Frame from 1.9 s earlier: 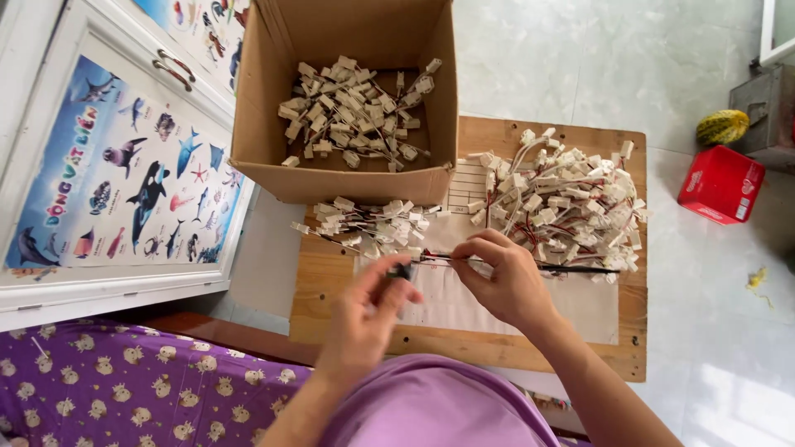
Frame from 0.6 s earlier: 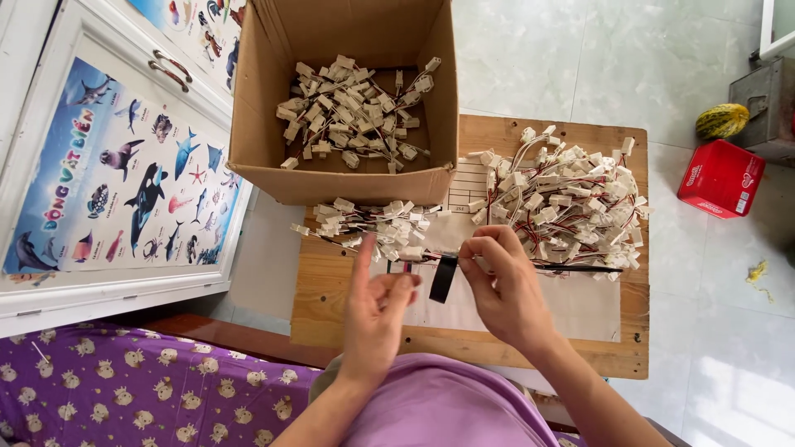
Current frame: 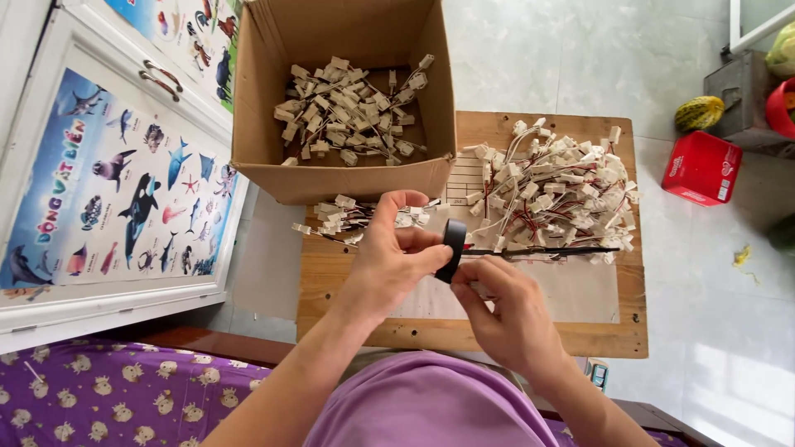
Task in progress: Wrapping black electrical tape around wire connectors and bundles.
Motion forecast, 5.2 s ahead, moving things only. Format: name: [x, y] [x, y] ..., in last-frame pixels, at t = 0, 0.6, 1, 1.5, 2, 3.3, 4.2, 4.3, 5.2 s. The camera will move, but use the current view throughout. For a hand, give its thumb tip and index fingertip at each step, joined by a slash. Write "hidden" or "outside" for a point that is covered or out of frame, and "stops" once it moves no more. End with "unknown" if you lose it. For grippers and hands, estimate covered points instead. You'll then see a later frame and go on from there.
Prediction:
black electrical tape roll: [451, 250] [461, 254] [450, 270] [424, 294] [403, 268] [301, 208] [353, 230] [365, 243] [447, 255]
short wire harness with white connectors: [457, 258] [432, 272] [436, 276] [435, 281] [433, 280] hidden hidden hidden hidden
short wire harness with white connectors: hidden hidden hidden hidden hidden hidden [419, 241] [421, 243] [443, 234]
left hand: [448, 250]/[426, 204] [426, 275]/[436, 266] [449, 303]/[437, 254] [435, 298]/[436, 290] [402, 265]/[402, 242] [323, 203]/[305, 196] [368, 234]/[360, 217] [376, 248]/[372, 229] [446, 262]/[394, 198]
right hand: [456, 286]/[457, 278] [458, 290]/[452, 287] [471, 285]/[465, 286] [445, 288]/[438, 273] [447, 283]/[437, 281] [507, 235]/[493, 227] [429, 242]/[427, 234] [435, 242]/[434, 237] [463, 245]/[461, 231]

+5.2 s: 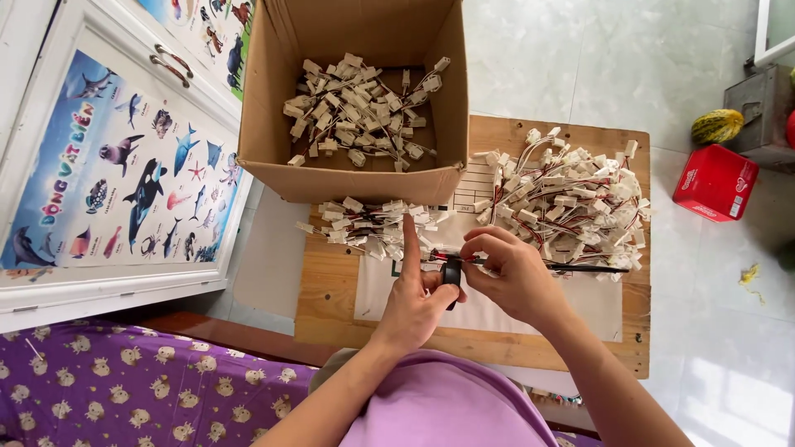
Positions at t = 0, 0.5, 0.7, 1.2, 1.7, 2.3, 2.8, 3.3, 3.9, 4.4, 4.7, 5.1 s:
black electrical tape roll: [451, 281] [453, 280] [453, 279] [450, 282] [450, 279] [432, 309] [453, 286] [455, 311] [458, 315] [438, 306] [435, 317] [417, 343]
short wire harness with white connectors: [447, 257] [452, 253] [453, 253] [452, 253] [449, 256] [420, 348] [428, 308] [436, 307] [446, 291] [431, 300] [435, 305] [465, 286]
left hand: [450, 288]/[400, 218] [452, 255]/[408, 206] [447, 257]/[414, 208] [451, 254]/[422, 209] [453, 293]/[405, 224] [404, 274]/[431, 278] [441, 337]/[455, 337] [452, 345]/[418, 245] [442, 316]/[420, 269] [429, 321]/[439, 287] [437, 318]/[439, 305] [416, 313]/[424, 315]
right hand: [467, 270]/[466, 256] [464, 274]/[465, 254] [465, 272]/[465, 257] [464, 273]/[464, 259] [470, 273]/[472, 265] [457, 350]/[449, 348] [466, 321]/[457, 320] [477, 317]/[466, 319] [479, 304]/[466, 306] [442, 319]/[447, 302] [446, 311]/[443, 299] [476, 295]/[477, 285]

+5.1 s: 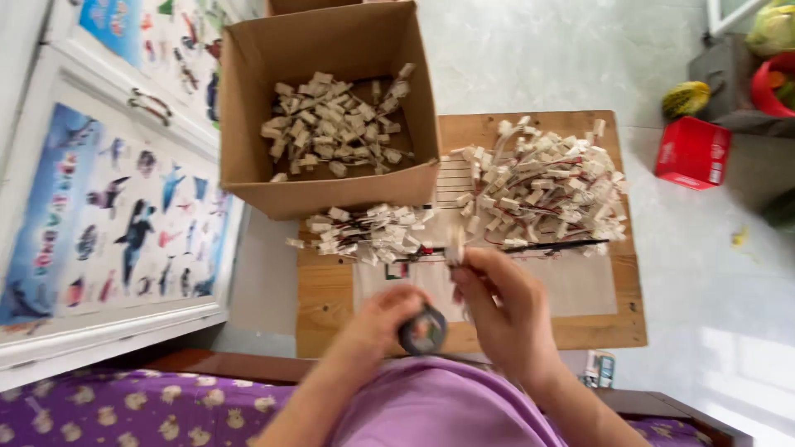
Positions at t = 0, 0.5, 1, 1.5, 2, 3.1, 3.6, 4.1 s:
black electrical tape roll: [422, 330] [384, 256] [291, 239] [278, 248] [356, 278] [438, 283] [436, 259] [443, 274]
short wire harness with white connectors: [457, 261] [415, 279] hidden hidden hidden hidden hidden hidden
short wire harness with white connectors: hidden hidden [465, 216] [471, 194] [420, 266] [438, 261] [445, 291] [430, 292]
left hand: [417, 301]/[425, 303] [415, 272]/[388, 236] [309, 226]/[284, 226] [280, 236]/[266, 230] [361, 281]/[354, 250] [434, 259]/[374, 226] [394, 270]/[443, 279] [442, 306]/[386, 230]
right hand: [469, 268]/[469, 257] [437, 296]/[429, 287] [478, 222]/[452, 212] [478, 198]/[473, 193] [432, 264]/[433, 257] [447, 270]/[448, 262] [458, 296]/[454, 287] [461, 297]/[461, 300]

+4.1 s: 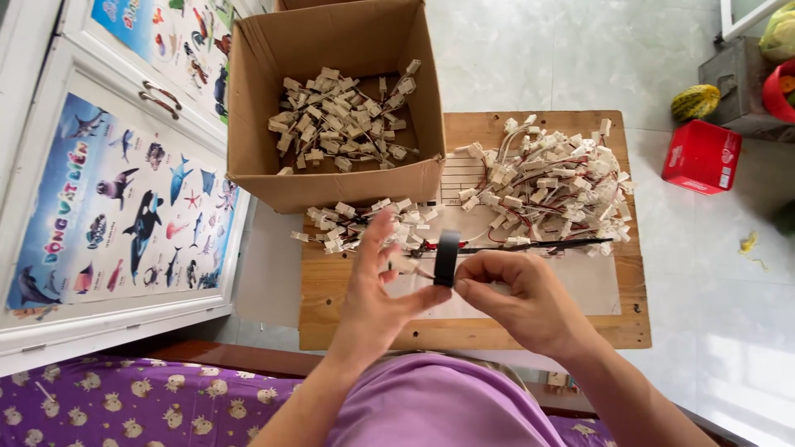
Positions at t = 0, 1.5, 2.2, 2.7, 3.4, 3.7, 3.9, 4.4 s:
black electrical tape roll: [446, 258] [428, 293] [428, 310] [406, 275] [341, 226] [290, 219] [273, 224] [333, 240]
short wire harness with white connectors: [432, 276] [423, 265] [423, 274] [441, 250] [412, 233] hidden hidden hidden
short wire harness with white connectors: hidden hidden hidden hidden hidden hidden [520, 128] [436, 240]
left hand: [444, 290]/[390, 214] [428, 281]/[420, 242] [429, 280]/[439, 275] [393, 257]/[405, 259] [367, 222]/[346, 204] [320, 209]/[294, 202] [295, 211]/[269, 204] [354, 229]/[338, 223]
right hand: [464, 281]/[463, 285] [445, 277]/[447, 267] [439, 274]/[436, 263] [455, 257]/[448, 253] [431, 229]/[413, 213] [520, 174]/[492, 163] [518, 152]/[514, 147] [447, 244]/[439, 237]

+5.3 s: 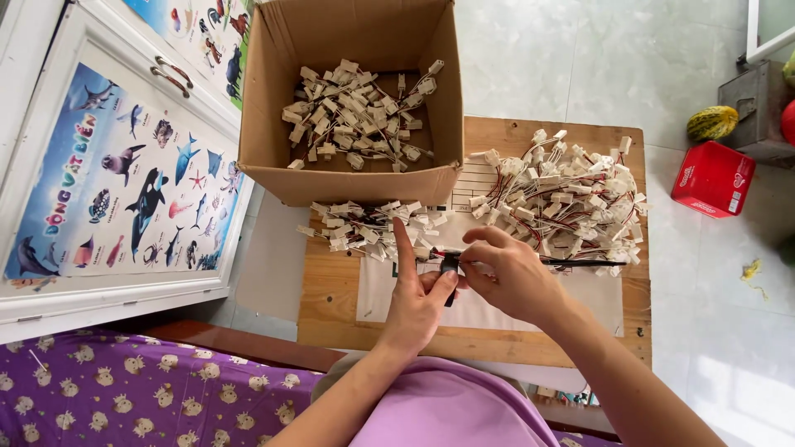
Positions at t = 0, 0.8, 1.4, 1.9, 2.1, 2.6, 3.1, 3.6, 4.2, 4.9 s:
black electrical tape roll: [448, 279] [450, 264] [431, 249] [443, 266] [436, 272] [441, 268] [431, 332] [402, 273] [361, 229] [312, 217]
short wire harness with white connectors: [445, 256] [448, 247] [420, 280] [435, 262] [419, 304] [426, 269] [438, 293] [431, 297] [437, 268] hidden
left hand: [451, 272]/[392, 221] [445, 248]/[399, 202] [436, 281]/[424, 256] [445, 299]/[407, 245] [415, 291]/[414, 237] [432, 291]/[426, 257] [436, 299]/[432, 307] [404, 267]/[398, 241] [391, 240]/[374, 208] [333, 212]/[314, 201]
right hand: [463, 273]/[463, 263] [458, 271]/[453, 259] [462, 287]/[461, 279] [461, 286]/[462, 291] [450, 306]/[450, 307] [455, 294]/[454, 300] [449, 303]/[450, 294] [434, 310]/[439, 292] [452, 257]/[425, 253] [510, 245]/[493, 229]

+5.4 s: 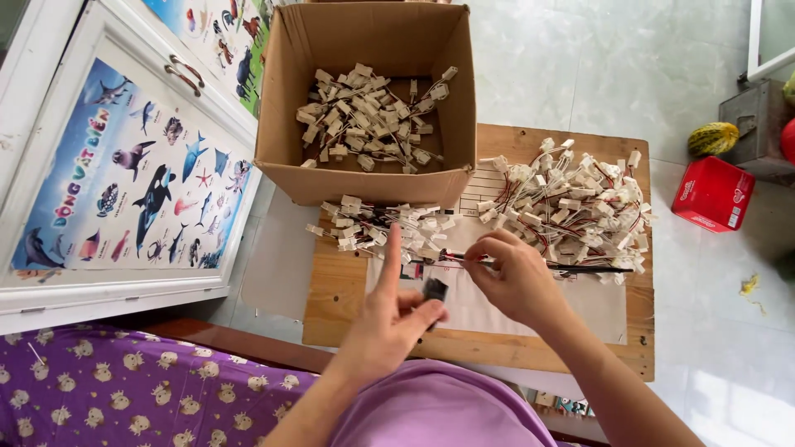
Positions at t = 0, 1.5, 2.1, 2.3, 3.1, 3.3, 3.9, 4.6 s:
black electrical tape roll: [434, 298] [465, 242] [470, 297] [461, 276] [461, 281] [463, 261] [447, 307] [390, 248]
short wire harness with white connectors: [452, 257] [452, 267] [446, 288] [441, 281] [433, 295] [448, 255] [444, 280] [438, 281]
left hand: [432, 297]/[400, 227] [421, 252]/[463, 271] [459, 305]/[463, 296] [463, 308]/[444, 234] [416, 240]/[429, 208] [461, 285]/[453, 215] [451, 296]/[453, 289] [414, 255]/[394, 226]
right hand: [468, 259]/[469, 254] [482, 278]/[476, 271] [476, 284]/[474, 287] [480, 280]/[476, 287] [470, 298]/[458, 294] [480, 289]/[475, 292] [456, 289]/[452, 273] [438, 306]/[442, 297]

